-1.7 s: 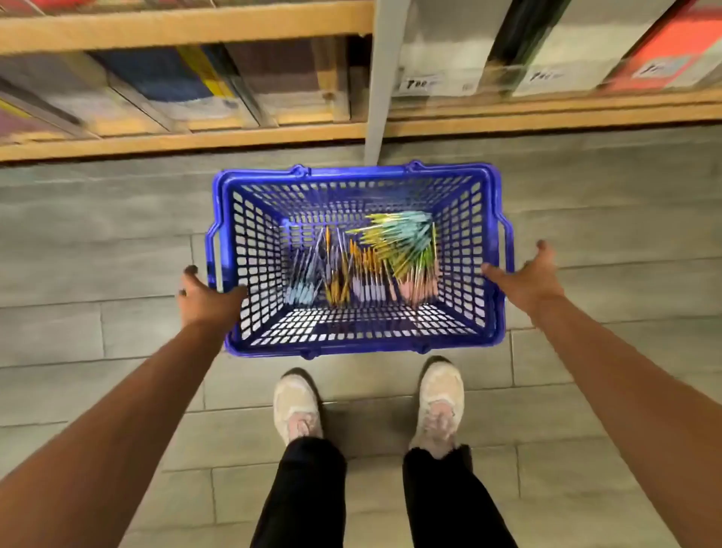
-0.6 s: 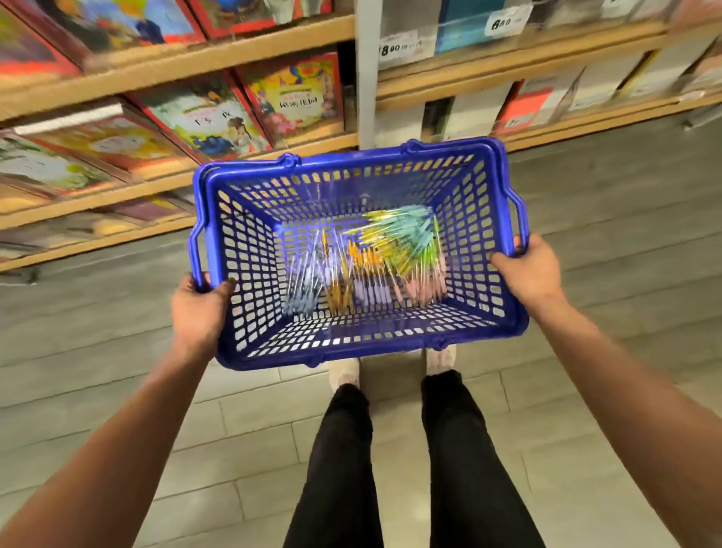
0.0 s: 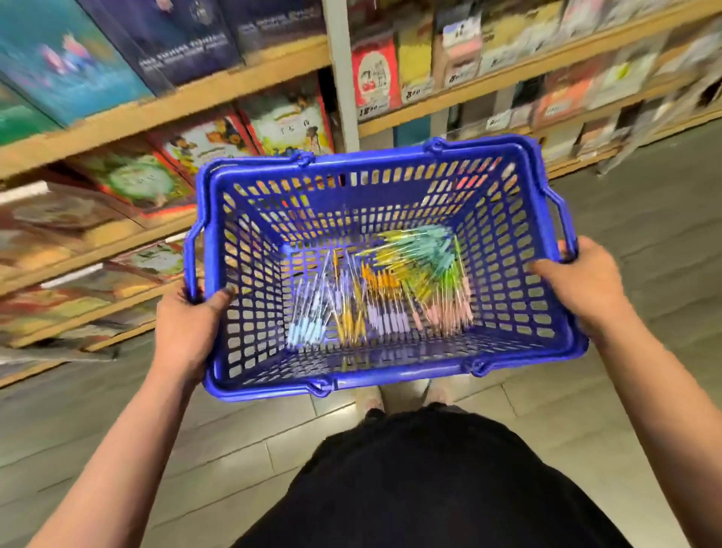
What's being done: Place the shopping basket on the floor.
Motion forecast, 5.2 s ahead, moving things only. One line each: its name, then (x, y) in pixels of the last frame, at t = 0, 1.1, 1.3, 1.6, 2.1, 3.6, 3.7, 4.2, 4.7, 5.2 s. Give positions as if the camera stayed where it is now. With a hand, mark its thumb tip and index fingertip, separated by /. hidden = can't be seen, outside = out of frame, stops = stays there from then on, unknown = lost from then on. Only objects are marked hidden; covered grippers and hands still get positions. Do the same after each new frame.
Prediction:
blue shopping basket: (381, 269) outside outside outside outside outside outside outside outside outside
bunch of purple and yellow pens: (347, 305) outside outside outside outside outside outside outside outside outside
left hand: (232, 285)/(225, 289) outside outside outside outside outside outside outside outside outside
right hand: (534, 265)/(547, 258) outside outside outside outside outside outside outside outside outside

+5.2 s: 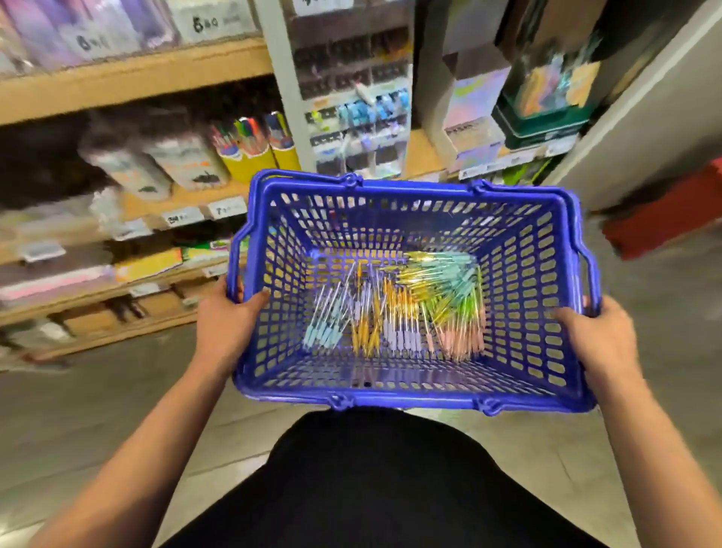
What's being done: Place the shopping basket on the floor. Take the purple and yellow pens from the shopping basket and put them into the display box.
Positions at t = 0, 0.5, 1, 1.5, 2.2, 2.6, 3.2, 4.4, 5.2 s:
blue shopping basket: (408, 294) (321, 337) (281, 335) (318, 326) (367, 308) (361, 312) stops
bunch of purple and yellow pens: (364, 316) (293, 365) (260, 361) (296, 346) (350, 329) stops
left hand: (261, 298)/(247, 297) (149, 402)/(133, 409) (104, 388)/(89, 391) (163, 342)/(162, 359) (290, 318)/(285, 336) (303, 320)/(298, 333) (311, 323)/(307, 334) (353, 339)/(355, 341) (347, 337)/(345, 342)
right hand: (548, 310)/(562, 306) (445, 302)/(454, 297) (406, 308)/(417, 298) (438, 303)/(451, 300) (435, 282)/(444, 282) (414, 294)/(421, 292) (410, 299)/(414, 296) (378, 334)/(378, 332) (376, 327)/(376, 325)

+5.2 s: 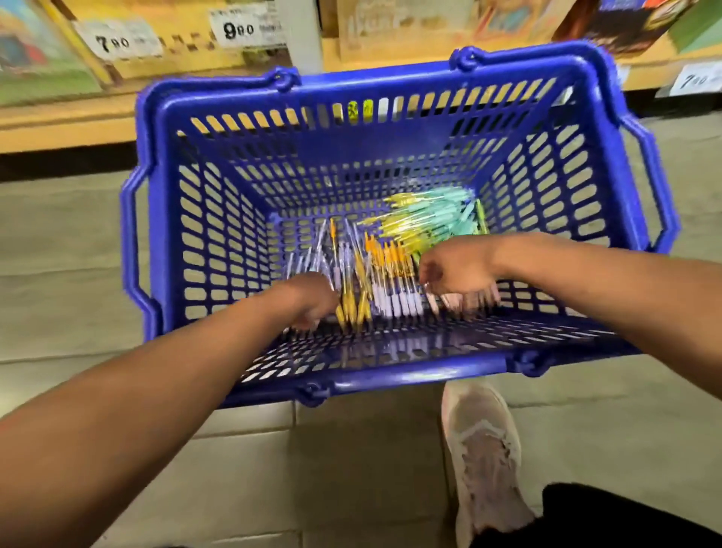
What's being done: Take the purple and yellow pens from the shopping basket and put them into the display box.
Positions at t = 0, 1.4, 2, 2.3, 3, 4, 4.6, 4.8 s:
bunch of purple and yellow pens: (352, 286) (391, 268) (442, 272) (394, 263) (432, 261) (401, 252) (421, 266) (423, 264)
left hand: (331, 297)/(324, 308) (372, 242)/(371, 262) (368, 272)/(350, 283) (388, 257)/(382, 262) (360, 263)/(346, 265) (364, 205)/(371, 226) (359, 286)/(349, 298) (350, 290)/(343, 300)
right hand: (424, 285)/(422, 279) (380, 280)/(380, 275) (426, 281)/(425, 275) (390, 272)/(385, 269) (420, 267)/(422, 265) (388, 263)/(388, 258) (406, 268)/(419, 255) (406, 269)/(416, 264)

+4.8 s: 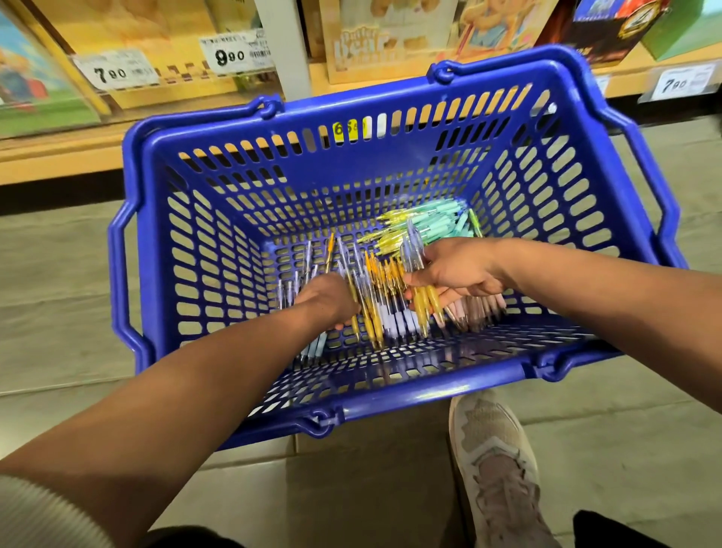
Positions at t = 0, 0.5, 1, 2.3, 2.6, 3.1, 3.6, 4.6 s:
bunch of purple and yellow pens: (420, 277) (398, 268) (422, 268) (419, 258) (418, 266) (410, 262) (427, 262) (405, 256)
left hand: (348, 308)/(341, 318) (392, 280)/(387, 292) (357, 277)/(349, 292) (378, 271)/(360, 303) (356, 308)/(349, 316) (397, 279)/(393, 276) (411, 264)/(400, 283) (383, 259)/(382, 263)
right hand: (402, 280)/(413, 276) (387, 267)/(391, 272) (400, 263)/(406, 276) (398, 253)/(415, 255) (397, 264)/(412, 257) (399, 266)/(403, 265) (400, 247)/(419, 246) (386, 243)/(417, 228)

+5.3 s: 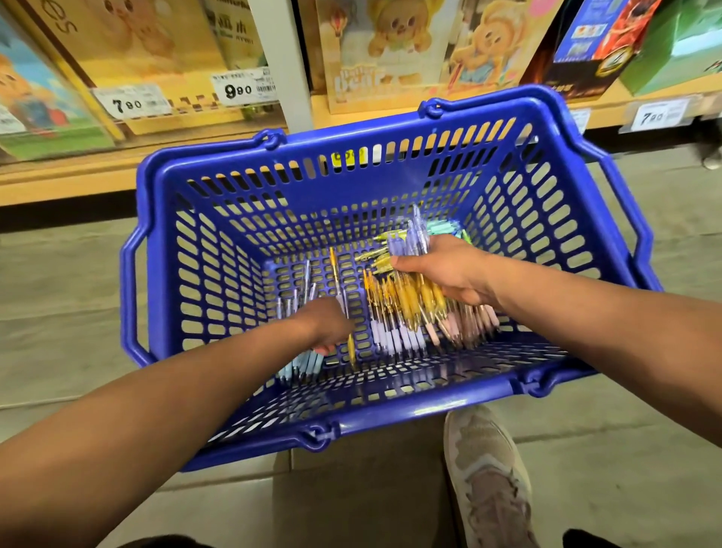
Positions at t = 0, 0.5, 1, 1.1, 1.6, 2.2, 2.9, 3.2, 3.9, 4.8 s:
bunch of purple and yellow pens: (416, 271) (434, 274) (391, 267) (391, 255) (355, 66) hidden hidden hidden hidden hidden
left hand: (355, 318)/(343, 335) (361, 334)/(346, 346) (381, 256)/(371, 281) (377, 247)/(364, 275) (404, 79)/(330, 203) unknown
right hand: (389, 261)/(424, 243) (406, 264)/(440, 244) (365, 263)/(367, 273) (363, 242)/(361, 253) unknown

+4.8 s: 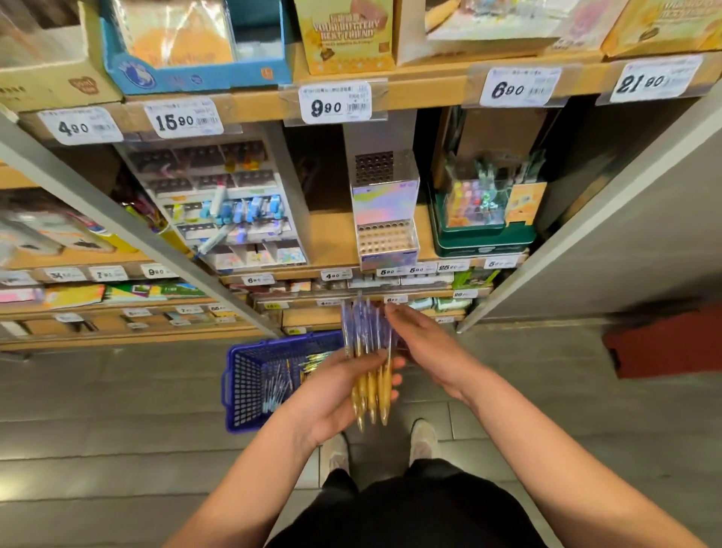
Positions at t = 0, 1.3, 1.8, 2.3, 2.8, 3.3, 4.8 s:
bunch of purple and yellow pens: (369, 362) (346, 291) (343, 280) (346, 291) (345, 278) (346, 276) (352, 277)
purple and yellow pen: hidden (380, 259) (381, 218) (361, 217) stops
purple and yellow pen: hidden hidden (353, 282) (357, 292) (357, 283) (378, 221) (366, 221)
left hand: (387, 358)/(395, 353) (359, 282)/(367, 284) (354, 273)/(360, 271) (356, 284)/(359, 284) (356, 273)/(361, 272) (357, 269)/(367, 264) (361, 268)/(368, 265)
right hand: (384, 305)/(373, 308) (381, 258)/(378, 254) (381, 216)/(381, 219) (358, 220)/(363, 226) (358, 235)/(361, 241) (386, 205)/(383, 213) (367, 237)/(366, 240)

